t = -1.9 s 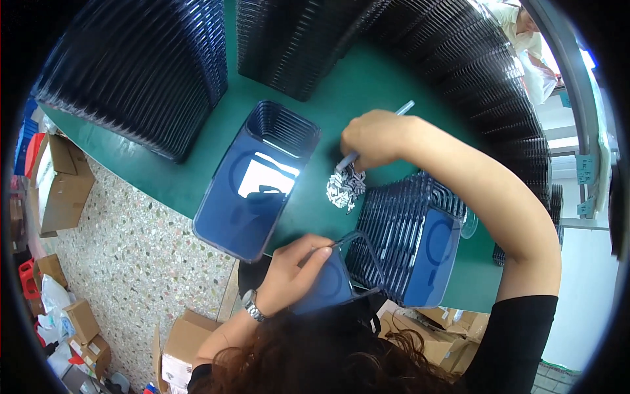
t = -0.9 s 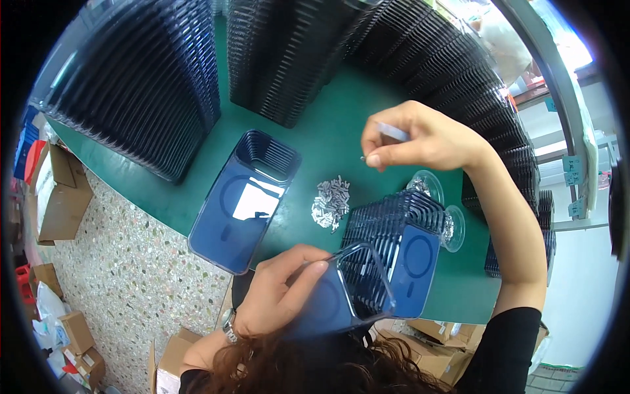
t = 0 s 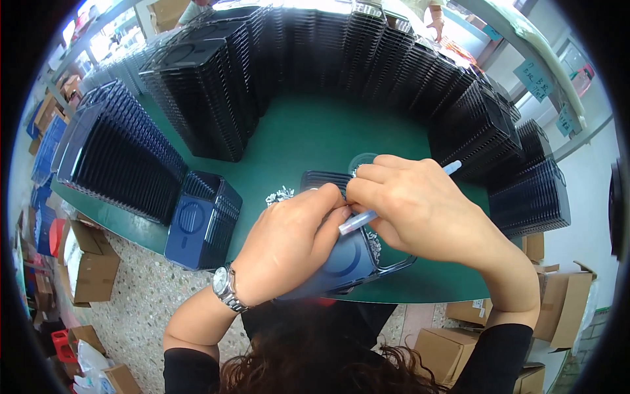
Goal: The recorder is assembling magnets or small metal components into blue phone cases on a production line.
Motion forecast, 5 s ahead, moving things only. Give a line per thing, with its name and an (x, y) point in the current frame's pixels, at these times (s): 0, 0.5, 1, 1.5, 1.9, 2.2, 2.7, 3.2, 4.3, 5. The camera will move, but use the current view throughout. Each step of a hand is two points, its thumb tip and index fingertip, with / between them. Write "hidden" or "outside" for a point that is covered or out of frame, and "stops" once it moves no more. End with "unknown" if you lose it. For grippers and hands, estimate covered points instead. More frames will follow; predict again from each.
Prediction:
blue phone case: (340, 261) (334, 252) (337, 220) (205, 203) (193, 212) (192, 214) (190, 217) stops
blue phone case: (325, 180) (325, 180) (325, 180) (325, 180) (325, 180) (325, 180) (289, 202) (236, 239) (315, 269) (314, 268)
translucent pen-shaped tool: (399, 198) (420, 194) (458, 184) (444, 168) (423, 212) (392, 246) (394, 250) (379, 233) (381, 220) (370, 223)
left hand: (342, 211)/(332, 213) (331, 208)/(328, 205) (329, 249)/(329, 207) (217, 223)/(182, 190) (208, 240)/(172, 206) (290, 234)/(259, 156) (300, 214)/(272, 129) (213, 223)/(215, 193) (318, 226)/(311, 224) (320, 225)/(314, 221)
right hand: (372, 212)/(365, 201) (364, 213)/(377, 199) (375, 191)/(391, 163) (442, 174)/(440, 158) (425, 217)/(423, 205) (387, 245)/(387, 237) (377, 240)/(374, 235) (365, 229)/(365, 225) (350, 225)/(350, 215) (358, 227)/(357, 217)

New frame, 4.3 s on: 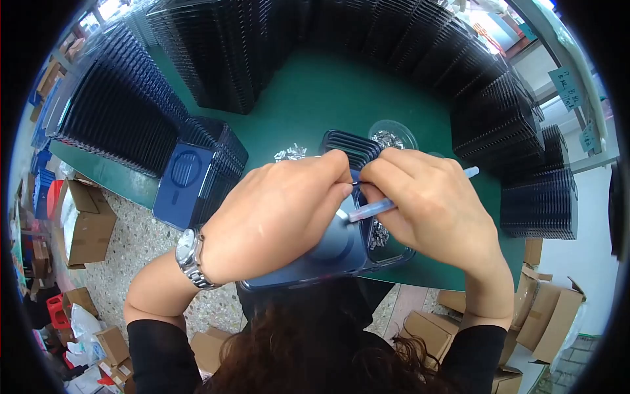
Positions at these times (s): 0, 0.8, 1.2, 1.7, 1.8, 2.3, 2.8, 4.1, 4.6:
blue phone case: (330, 241) (329, 240) (318, 234) (317, 210) (311, 207) (263, 265) (272, 248) (317, 223) (316, 198)
translucent pen-shaped tool: (411, 194) (398, 196) (425, 179) (407, 165) (394, 157) (327, 115) (323, 129) (395, 151) (414, 148)
left hand: (339, 190)/(330, 187) (341, 190)/(334, 185) (333, 183)/(327, 178) (307, 174)/(298, 169) (296, 172)/(286, 168) (263, 237)/(269, 235) (272, 226)/(276, 223) (316, 179)/(304, 175) (314, 151)/(301, 152)
right hand: (375, 195)/(378, 183) (383, 198)/(385, 186) (383, 188)/(372, 155) (365, 170)/(352, 147) (353, 164)/(338, 141) (320, 127)/(314, 123) (310, 146)/(306, 146) (361, 176)/(343, 147) (368, 158)/(363, 141)

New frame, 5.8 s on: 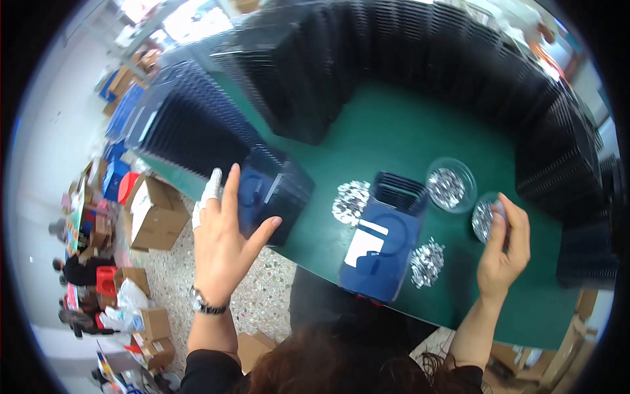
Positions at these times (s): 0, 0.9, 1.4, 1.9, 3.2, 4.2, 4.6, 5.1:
blue phone case: (384, 238) (292, 225) (354, 261) (363, 270) (347, 262) (326, 287) (329, 279) (339, 248)
translucent pen-shaped tool: (499, 210) (462, 262) (493, 267) (485, 236) (436, 212) (390, 168) (391, 165) (380, 169)
left hand: (278, 220)/(241, 166) (281, 205)/(289, 151) (346, 220)/(357, 208) (368, 231)/(372, 223) (353, 219)/(352, 215) (326, 261)/(335, 258) (327, 254)/(337, 249) (335, 215)/(338, 210)
right hand: (497, 214)/(499, 196) (446, 249)/(443, 244) (464, 247)/(468, 244) (432, 251)/(436, 238) (394, 224)/(389, 200) (376, 190)/(367, 185) (374, 180)/(370, 176) (368, 184)/(367, 178)

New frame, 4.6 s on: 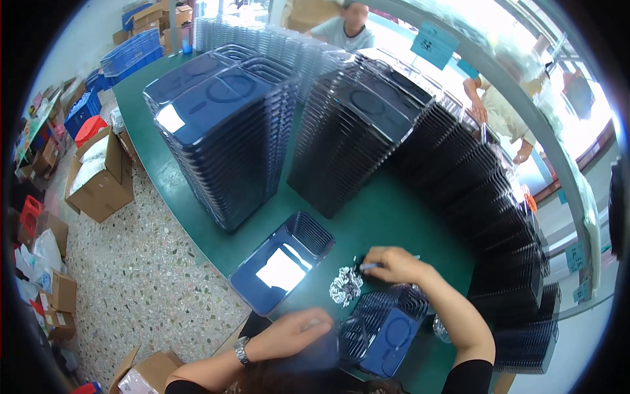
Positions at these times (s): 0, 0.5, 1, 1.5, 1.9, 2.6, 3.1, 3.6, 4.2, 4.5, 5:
blue phone case: (320, 350) (362, 336) (365, 351) (366, 339) (374, 331) (410, 318) (286, 255) (278, 255) stops
blue phone case: (396, 335) (396, 335) (396, 335) (396, 335) (396, 335) (396, 335) (396, 335) (396, 335) (323, 286) (306, 295) (361, 350)
translucent pen-shaped tool: (388, 263) (423, 289) (426, 321) (424, 311) (437, 310) (475, 323) (447, 330) (418, 353) (407, 334) (411, 333) (452, 348)
left hand: (325, 329)/(329, 325) (367, 309)/(366, 304) (370, 320)/(371, 317) (374, 312)/(370, 306) (381, 307)/(371, 304) (388, 341)/(383, 289) (281, 286)/(269, 234) (394, 345)/(426, 303) (334, 281)/(341, 239) (311, 276)/(315, 254) (374, 325)/(373, 320)
right hand: (369, 270)/(365, 265) (409, 297)/(411, 292) (402, 327)/(405, 323) (398, 313)/(398, 304) (403, 313)/(407, 301) (456, 304)/(472, 298) (445, 334)/(449, 325) (412, 343)/(413, 336) (395, 323)/(399, 325) (403, 324)/(405, 324) (435, 341)/(441, 337)

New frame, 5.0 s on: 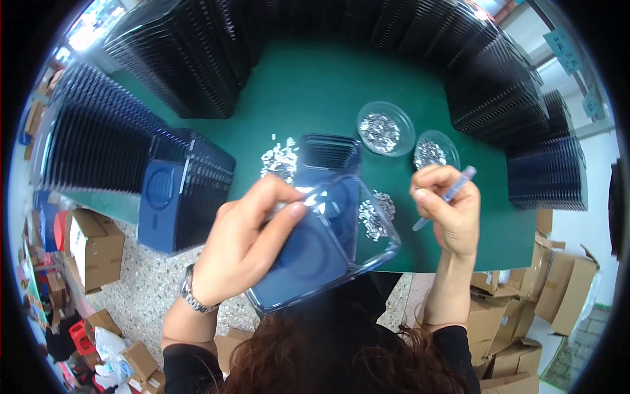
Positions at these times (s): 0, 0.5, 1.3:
blue phone case: (317, 244) (321, 257) (302, 250)
translucent pen-shaped tool: (445, 198) (390, 200) (396, 175)
left hand: (293, 207)/(292, 201) (316, 211)/(316, 207) (293, 202)/(288, 202)
right hand: (414, 196)/(420, 185) (362, 204)/(360, 196) (352, 197)/(331, 167)

